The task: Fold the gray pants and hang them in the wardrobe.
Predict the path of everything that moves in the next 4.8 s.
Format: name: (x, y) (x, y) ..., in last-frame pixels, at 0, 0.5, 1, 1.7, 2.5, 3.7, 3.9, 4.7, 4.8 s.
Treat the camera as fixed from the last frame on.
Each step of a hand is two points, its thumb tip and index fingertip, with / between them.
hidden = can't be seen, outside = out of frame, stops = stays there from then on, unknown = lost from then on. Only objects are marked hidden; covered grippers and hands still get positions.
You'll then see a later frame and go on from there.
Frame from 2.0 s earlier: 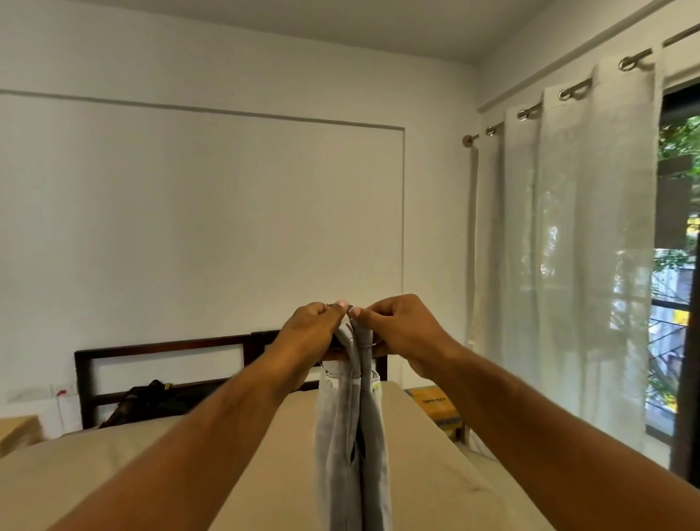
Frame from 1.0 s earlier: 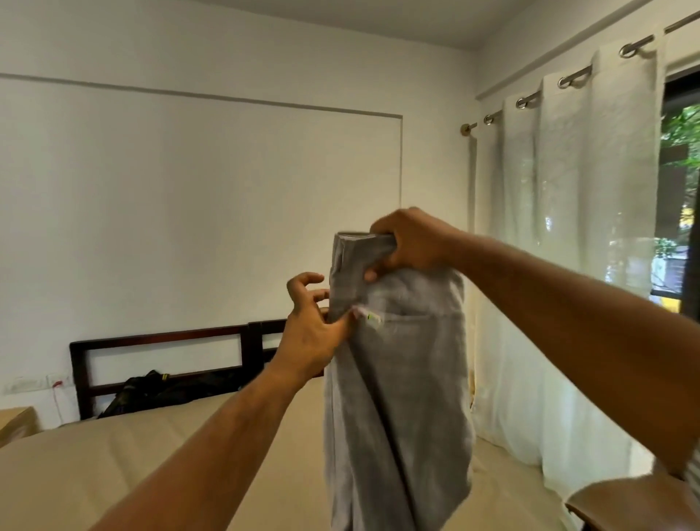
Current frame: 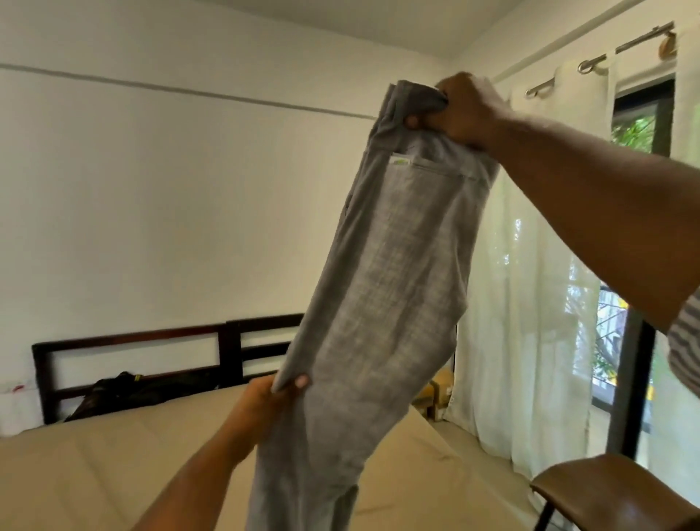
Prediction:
gray pants: (355, 367) (258, 470) outside outside outside outside outside outside outside
left hand: (314, 379)/(306, 401) (154, 432)/(121, 466) outside outside outside outside outside outside outside
right hand: (406, 122)/(437, 123) (395, 347)/(414, 360) (469, 525)/(485, 521) outside outside outside outside outside outside

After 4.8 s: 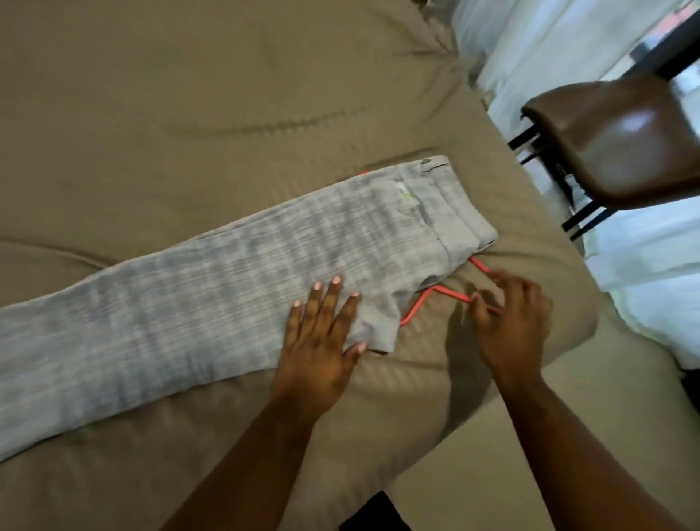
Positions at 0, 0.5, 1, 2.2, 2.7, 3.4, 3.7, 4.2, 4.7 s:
gray pants: (213, 307) (213, 307) (205, 300) (248, 286) (248, 292) (274, 275) (279, 275) (168, 328) (202, 302)
red plastic hanger: (457, 291) (475, 286) (531, 306) (448, 208) (435, 222) (405, 214) (315, 238) (225, 276) (170, 284)
left hand: (361, 340)/(350, 294) (465, 292)/(469, 246) (453, 212)/(443, 190) (472, 234)/(479, 208) (445, 222)/(454, 223) (412, 214)/(428, 227) (325, 242)/(345, 251) (235, 283)/(254, 289) (188, 299)/(196, 301)
right hand: (476, 296)/(493, 280) (467, 311)/(483, 263) (595, 359)/(598, 313) (466, 265)/(462, 271) (463, 224)/(466, 227) (488, 216)/(494, 219) (541, 200)/(541, 205) (299, 338)/(287, 291) (195, 358)/(205, 310)

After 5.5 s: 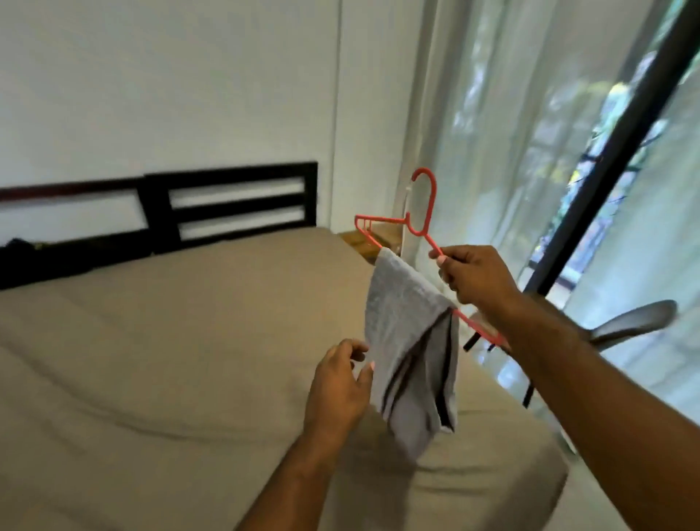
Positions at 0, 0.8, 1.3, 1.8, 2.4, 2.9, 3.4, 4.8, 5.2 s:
gray pants: (407, 328) (425, 182) (558, 217) outside outside outside outside hidden hidden
red plastic hanger: (421, 235) outside outside outside outside outside outside hidden hidden
left hand: (371, 364)/(366, 350) (429, 200)/(407, 188) (507, 253)/(497, 245) outside/(657, 182) outside outside outside unknown
right hand: (443, 259)/(430, 263) outside outside/(617, 2) outside outside outside unknown

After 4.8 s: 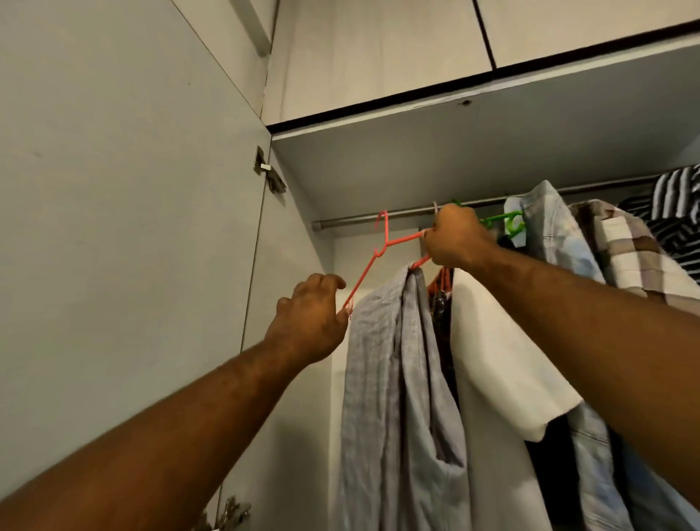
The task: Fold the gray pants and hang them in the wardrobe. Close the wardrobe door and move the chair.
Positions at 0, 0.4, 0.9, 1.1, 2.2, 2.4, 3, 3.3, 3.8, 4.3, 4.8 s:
gray pants: (399, 383) (390, 355) (407, 349) (412, 350) (413, 390) (413, 390) (413, 390) (413, 390) (413, 390) hidden hidden
light wood wardrobe door: (120, 307) (120, 307) (120, 307) (120, 307) (120, 307) (120, 307) (120, 307) outside outside outside outside
left hand: (352, 307)/(342, 278) (344, 311)/(339, 286) (345, 324)/(342, 302) (348, 325)/(345, 303) (304, 378)/(307, 344) (297, 416)/(301, 375) unknown
right hand: (431, 235)/(437, 240) (412, 230)/(416, 223) (399, 231)/(397, 221) (396, 237)/(393, 226) (409, 282)/(414, 283) (442, 328)/(430, 320) outside unknown

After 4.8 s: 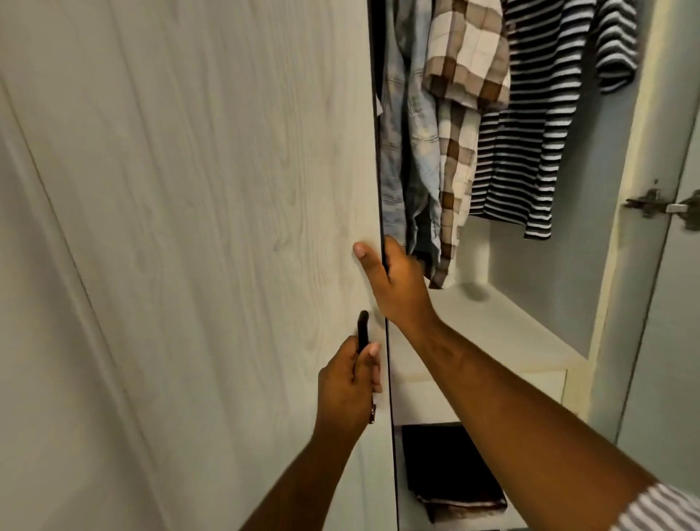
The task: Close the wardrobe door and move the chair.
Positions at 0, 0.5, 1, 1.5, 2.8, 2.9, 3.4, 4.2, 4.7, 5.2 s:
light wood wardrobe door: (224, 252) (236, 244) (217, 227) (248, 214) (248, 214) (248, 214) (248, 214) (225, 206) (248, 225) (248, 225)
light wood wardrobe door: (669, 339) (669, 339) (669, 339) (669, 339) outside outside (640, 170) (538, 196) (514, 213) (514, 213)
left hand: (371, 342)/(379, 360) (377, 314)/(382, 327) (365, 370)/(367, 352) (601, 440)/(633, 442) unknown
right hand: (360, 245)/(361, 247) (369, 228)/(366, 235) (373, 274)/(376, 258) (600, 354)/(575, 327) unknown

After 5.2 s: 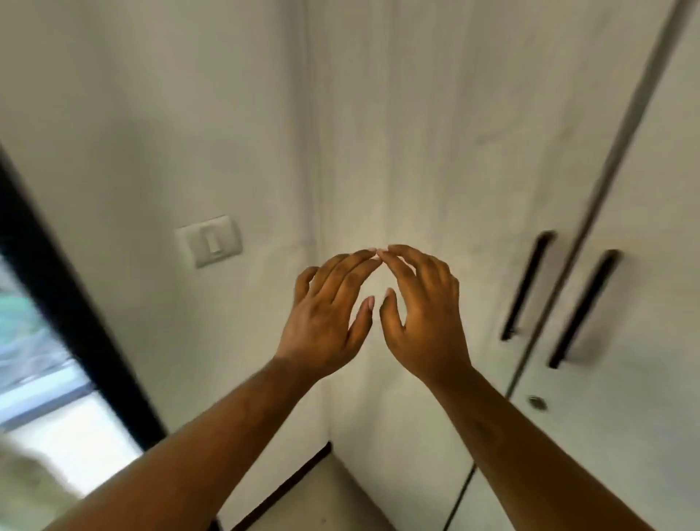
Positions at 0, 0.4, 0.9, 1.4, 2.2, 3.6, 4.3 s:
left hand: (371, 298)/(374, 259) outside unknown
right hand: (390, 291)/(388, 255) (49, 463)/outside unknown

